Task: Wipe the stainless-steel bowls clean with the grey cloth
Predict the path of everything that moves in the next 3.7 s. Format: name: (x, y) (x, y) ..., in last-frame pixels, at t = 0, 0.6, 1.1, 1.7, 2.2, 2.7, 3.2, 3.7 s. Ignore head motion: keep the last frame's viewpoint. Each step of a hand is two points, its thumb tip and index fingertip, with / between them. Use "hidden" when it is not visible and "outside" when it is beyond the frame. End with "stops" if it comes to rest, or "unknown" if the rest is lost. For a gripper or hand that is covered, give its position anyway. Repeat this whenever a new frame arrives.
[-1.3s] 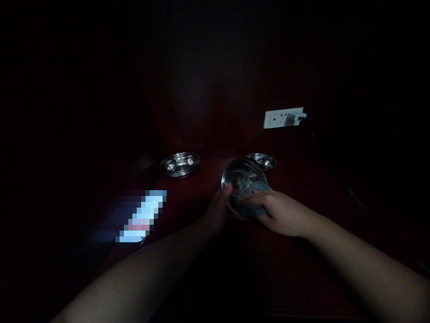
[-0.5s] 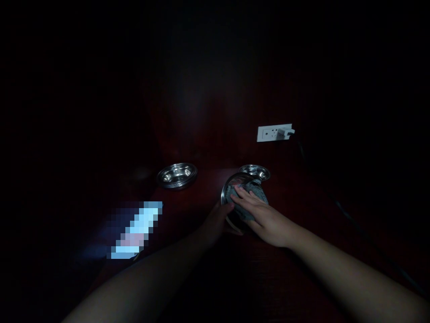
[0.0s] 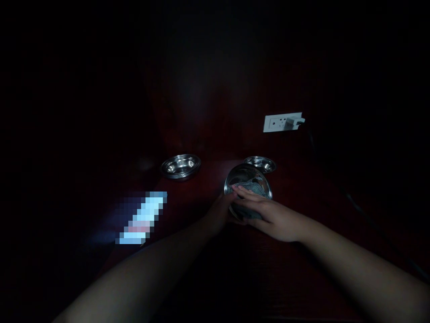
stainless-steel bowl: (248, 193) (243, 188) (243, 187) (242, 188) (244, 188) (244, 188) (241, 186) (247, 189)
grey cloth: (249, 201) (249, 205) (254, 195) (253, 199) (248, 207) (248, 208) (253, 198) (258, 188)
left hand: (236, 191)/(248, 195) (233, 190)/(239, 189) (236, 194)/(236, 186) (236, 196)/(235, 186) (233, 191)/(240, 190) (235, 192)/(240, 189) (234, 191)/(235, 185) (241, 201)/(242, 192)
right hand: (246, 221)/(230, 201) (247, 227)/(231, 212) (253, 213)/(237, 202) (253, 215)/(235, 208) (246, 222)/(228, 210) (245, 224)/(230, 212) (252, 212)/(236, 201) (252, 207)/(240, 185)

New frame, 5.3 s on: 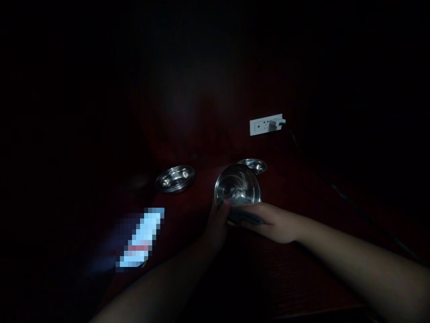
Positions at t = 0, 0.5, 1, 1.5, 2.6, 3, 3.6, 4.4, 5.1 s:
grey cloth: (244, 214) (252, 201) (247, 210) (243, 210) (246, 195) (242, 209) (247, 202) (243, 209) (244, 207)
right hand: (242, 224)/(227, 222) (254, 217)/(233, 205) (249, 221)/(229, 218) (248, 221)/(225, 211) (250, 212)/(233, 192) (250, 222)/(225, 210) (250, 217)/(230, 207) (244, 225)/(224, 208) (247, 225)/(234, 221)

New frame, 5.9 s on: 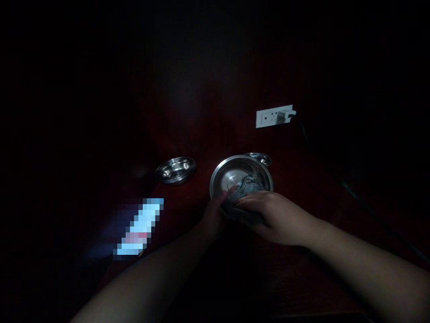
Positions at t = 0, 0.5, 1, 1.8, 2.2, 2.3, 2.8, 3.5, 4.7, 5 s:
grey cloth: (245, 200) (242, 201) (244, 198) (245, 198) (249, 197) (244, 200) (242, 209) (246, 201) (247, 210) (246, 207)
left hand: (228, 190)/(239, 191) (226, 187)/(239, 188) (219, 184)/(238, 185) (222, 184)/(238, 185) (242, 201)/(238, 185) (240, 199)/(241, 188) (226, 188)/(238, 186) (227, 187)/(231, 183) (248, 213)/(244, 188) (241, 207)/(242, 193)
right hand: (247, 222)/(237, 219) (248, 218)/(236, 213) (246, 220)/(231, 204) (249, 219)/(236, 207) (249, 215)/(233, 203) (248, 216)/(229, 206) (245, 229)/(225, 205) (249, 221)/(231, 204) (251, 225)/(229, 197) (250, 225)/(228, 199)

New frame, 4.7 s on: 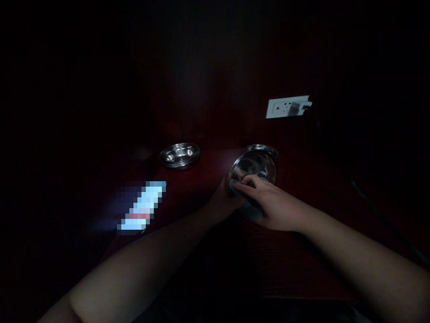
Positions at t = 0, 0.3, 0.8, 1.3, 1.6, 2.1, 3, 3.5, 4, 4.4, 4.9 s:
stainless-steel bowl: (252, 177) (250, 177) (246, 175) (245, 175) (245, 175) (245, 175) (245, 174) (245, 174) (243, 174) (244, 171) (243, 176)
grey cloth: (249, 199) (248, 196) (249, 193) (248, 194) (248, 194) (248, 194) (248, 196) (248, 195) (248, 193) (252, 191) (252, 188)
left hand: (251, 201)/(248, 178) (244, 196)/(245, 183) (236, 184)/(241, 185) (237, 187)/(242, 187) (236, 187)/(243, 187) (234, 187)/(240, 188) (236, 187)/(242, 189) (235, 186)/(240, 187) (233, 184)/(239, 186) (239, 179)/(244, 177) (232, 174)/(239, 176)
right hand: (251, 213)/(232, 185) (251, 214)/(231, 187) (250, 213)/(229, 195) (249, 216)/(229, 196) (248, 218)/(229, 197) (247, 217)/(230, 196) (247, 216)/(231, 196) (249, 216)/(231, 191) (250, 212)/(230, 190) (253, 202)/(231, 191) (256, 199)/(239, 196)

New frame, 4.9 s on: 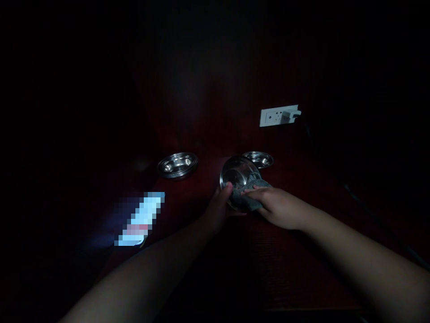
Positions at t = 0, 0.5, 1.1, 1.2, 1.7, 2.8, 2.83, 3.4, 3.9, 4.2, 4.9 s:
stainless-steel bowl: (241, 183) (240, 184) (247, 188) (250, 189) (250, 189) (242, 183) (242, 183) (247, 185) (251, 189) (248, 188) (246, 185)
grey cloth: (250, 195) (255, 183) (253, 186) (252, 188) (248, 193) (253, 192) (254, 192) (255, 187) (249, 196) stops
left hand: (230, 182)/(237, 183) (235, 195)/(237, 185) (241, 204)/(247, 194) (242, 204)/(248, 195) (243, 201)/(252, 192) (239, 193)/(240, 187) (238, 193)/(239, 186) (241, 200)/(244, 192) (240, 193)/(250, 193) (237, 190)/(249, 196) (241, 195)/(243, 190)
right hand: (255, 206)/(238, 203) (257, 200)/(242, 181) (257, 202)/(235, 180) (257, 206)/(232, 185) (256, 212)/(232, 201) (253, 207)/(238, 203) (253, 207)/(238, 201) (258, 205)/(240, 182) (259, 212)/(231, 196) (255, 211)/(234, 205) (256, 210)/(245, 212)

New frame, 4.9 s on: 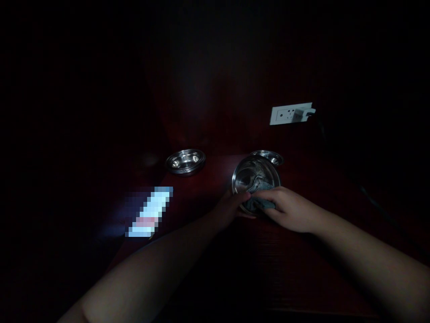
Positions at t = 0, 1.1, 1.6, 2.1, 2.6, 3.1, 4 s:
stainless-steel bowl: (255, 184) (252, 180) (249, 179) (248, 178) (250, 179) (249, 180) (258, 181)
grey cloth: (261, 196) (259, 196) (259, 199) (258, 204) (255, 201) (254, 197) (283, 178)
left hand: (251, 194)/(251, 188) (247, 186)/(250, 183) (245, 184)/(251, 184) (243, 183)/(248, 182) (234, 176)/(254, 183) (230, 173)/(256, 181) (229, 174)/(246, 176)
right hand: (265, 209)/(253, 211) (260, 212)/(246, 209) (258, 230)/(240, 199) (257, 208)/(239, 198) (255, 213)/(241, 199) (255, 205)/(248, 202) (288, 170)/(293, 189)

